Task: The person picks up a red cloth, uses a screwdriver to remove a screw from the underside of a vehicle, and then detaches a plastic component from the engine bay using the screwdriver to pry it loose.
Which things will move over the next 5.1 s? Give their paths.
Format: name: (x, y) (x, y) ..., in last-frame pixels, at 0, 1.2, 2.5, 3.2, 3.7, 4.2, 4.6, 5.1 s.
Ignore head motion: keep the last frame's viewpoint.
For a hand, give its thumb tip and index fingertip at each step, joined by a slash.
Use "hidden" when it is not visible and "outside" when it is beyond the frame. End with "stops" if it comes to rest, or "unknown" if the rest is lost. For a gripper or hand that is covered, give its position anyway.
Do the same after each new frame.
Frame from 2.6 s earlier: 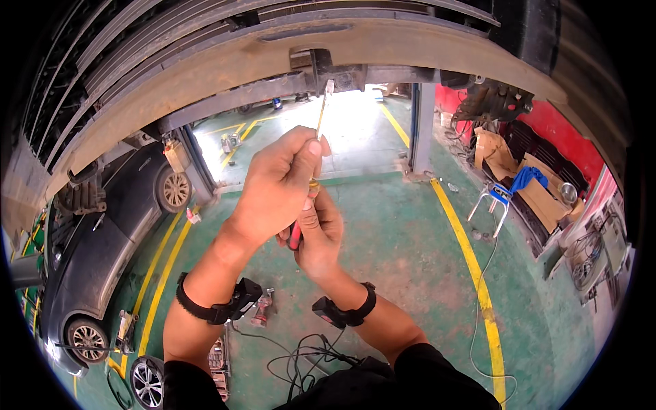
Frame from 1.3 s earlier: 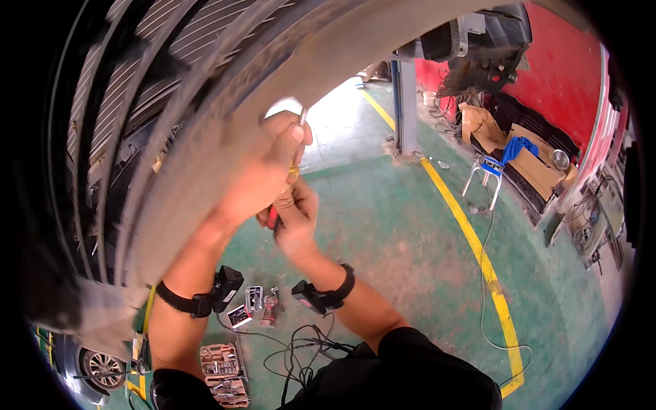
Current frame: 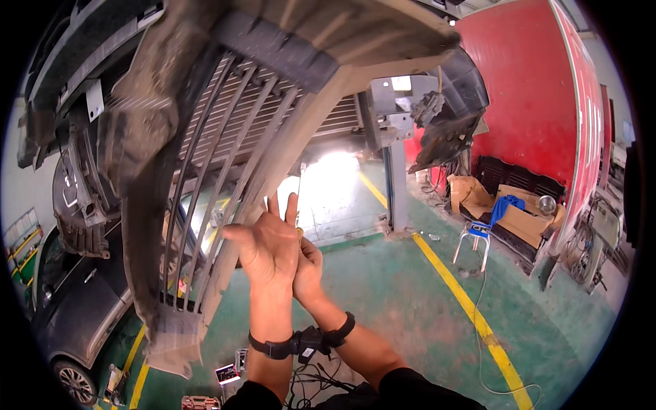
flathead screwdriver with red and yellow handle: (298, 232) (289, 230) (356, 208) (378, 162) (375, 163) (362, 188) (354, 224) (349, 210)
black plastic grille shutter assembly: (226, 164) (199, 162) (195, 177) (174, 175) (179, 182) (194, 143) (199, 153) (189, 173)
left hand: (223, 227)/(250, 181) (244, 183)/(259, 162) (236, 186)/(257, 161) (224, 188)/(242, 157) (231, 182)/(245, 159) (226, 182)/(241, 155) (231, 190)/(245, 166) (231, 190)/(245, 162)
right hand: (294, 234)/(282, 243) (276, 234)/(275, 234) (349, 213)/(357, 220) (375, 173)/(390, 171) (373, 173)/(393, 177) (358, 202)/(376, 207) (350, 230)/(357, 241) (348, 214)/(350, 224)

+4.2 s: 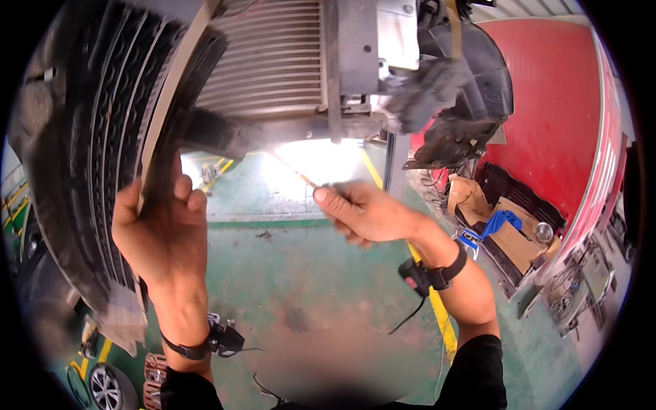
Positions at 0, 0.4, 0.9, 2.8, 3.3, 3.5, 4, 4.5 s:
flathead screwdriver with red and yellow handle: (323, 192) (307, 233) (305, 214) (310, 193) (289, 229) (311, 266) (409, 232) (422, 213)
black plastic grille shutter assembly: (128, 123) (134, 131) (123, 158) (112, 178) (134, 186) (162, 216) (226, 247) (306, 251)
left hand: (135, 181)/(158, 146) (151, 185)/(172, 155) (143, 189)/(165, 153) (128, 189)/(152, 156) (137, 231)/(173, 200) (165, 266)/(189, 232) (247, 294)/(278, 264) (323, 298)/(352, 271)
right hand: (310, 211)/(339, 217) (299, 240)/(309, 251) (299, 222)/(305, 229) (296, 203)/(314, 206) (282, 241)/(303, 238) (298, 274)/(314, 274) (375, 234)/(377, 234) (398, 217)/(419, 196)

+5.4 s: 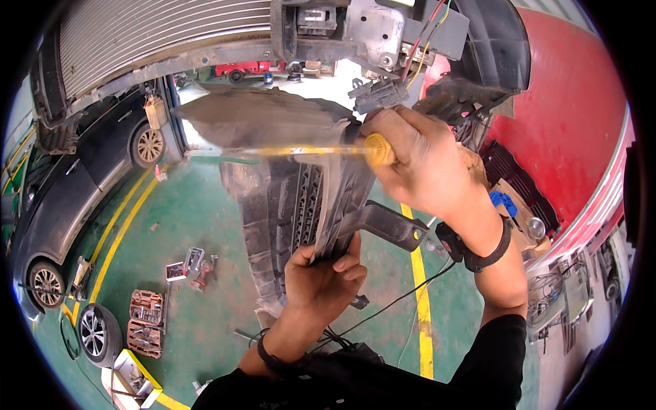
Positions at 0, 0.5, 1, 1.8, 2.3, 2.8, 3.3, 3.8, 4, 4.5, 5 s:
flathead screwdriver with red and yellow handle: (374, 151) (399, 154) (436, 180) (484, 184) (449, 155) (450, 143) (478, 151) (487, 169) (481, 172) (474, 171) (478, 163)
black plastic grille shutter assembly: (302, 195) (323, 188) (321, 221) (337, 238) (342, 232) (370, 222) (430, 243) (439, 265) (431, 271) (428, 262) (443, 257)
left hand: (311, 245)/(347, 228) (326, 242)/(372, 240) (243, 210)/(235, 186) (277, 184)/(285, 177) (269, 167)/(266, 190) (298, 259)/(295, 237) (413, 222)/(403, 177) (431, 221)/(436, 199) (425, 231)/(430, 194) (415, 239)/(415, 182) (436, 238)/(425, 182)
right hand: (373, 150)/(374, 133) (394, 149)/(402, 133) (409, 167)/(414, 148) (443, 175)/(443, 179) (421, 161)/(423, 183) (425, 153)/(428, 166) (455, 170)/(459, 180) (464, 190)/(466, 201) (462, 197)/(464, 209) (452, 194)/(451, 201) (458, 187)/(456, 192)

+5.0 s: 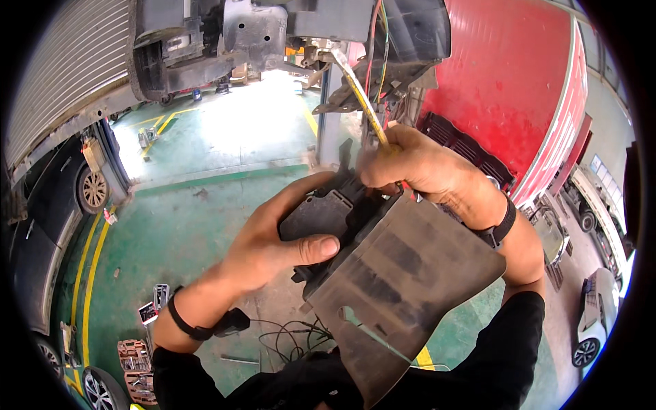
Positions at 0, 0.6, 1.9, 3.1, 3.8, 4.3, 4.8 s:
flathead screwdriver with red and yellow handle: (386, 148) (443, 141) hidden hidden (371, 245) (509, 210) (451, 233)
black plastic grille shutter assembly: (364, 256) (372, 243) (395, 205) (377, 210) (362, 178) (372, 196) (344, 221)
left hand: (341, 244)/(331, 181) (335, 169)/(347, 174) (387, 178)/(365, 160) (360, 177)/(363, 152) (331, 131)/(344, 137) (321, 137)/(328, 144) (312, 157)/(312, 162)
right hand: (366, 180)/(368, 184) (432, 202)/(425, 170) (402, 190)/(384, 187) (390, 208)/(375, 205) (385, 203)/(371, 199) (496, 216)/(497, 191) (477, 205)/(439, 198)

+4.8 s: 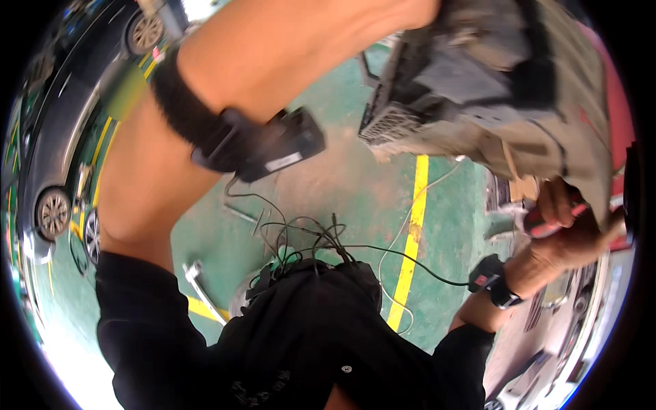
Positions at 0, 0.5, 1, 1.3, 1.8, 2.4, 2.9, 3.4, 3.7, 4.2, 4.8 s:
flathead screwdriver with red and yellow handle: (574, 213) (601, 159) (612, 112) hidden hidden hidden (576, 258) (567, 252) (582, 242) (587, 272) (561, 305)
black plastic grille shutter assembly: (472, 92) (463, 69) (455, 50) (531, 25) (581, 66) (612, 133) (606, 159) (605, 172) (616, 169) (587, 167) (607, 192)

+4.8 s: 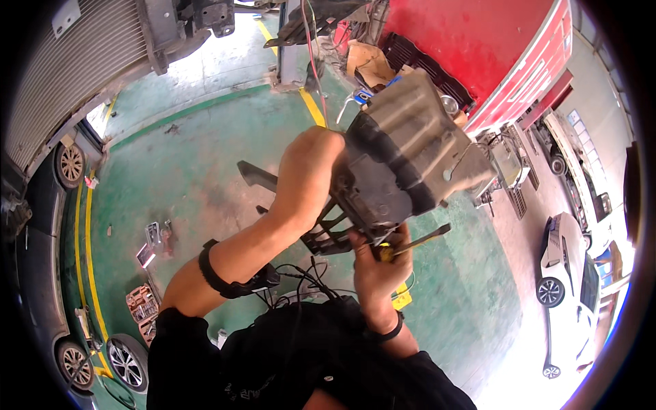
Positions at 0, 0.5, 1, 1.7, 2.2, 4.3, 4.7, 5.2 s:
flathead screwdriver with red and yellow handle: (387, 251) (352, 284) (356, 270) (343, 290) (346, 290) (364, 233) (361, 248) (345, 270)
black plastic grille shutter assembly: (374, 184) (366, 207) (367, 197) (365, 210) (367, 215) (304, 188) stops
left hand: (334, 143)/(347, 145) (340, 159)/(363, 151) (347, 148)/(372, 129) (357, 183)/(390, 144) (362, 182)/(397, 159) (245, 248)/(268, 253) (275, 247)/(302, 256) (281, 232)/(305, 220)
right hand: (352, 233)/(379, 232) (338, 258)/(354, 243) (358, 229)/(336, 203) (315, 247)/(321, 216) (307, 249)/(317, 227) (335, 214)/(351, 219) (327, 216)/(350, 230) (307, 247)/(336, 245)

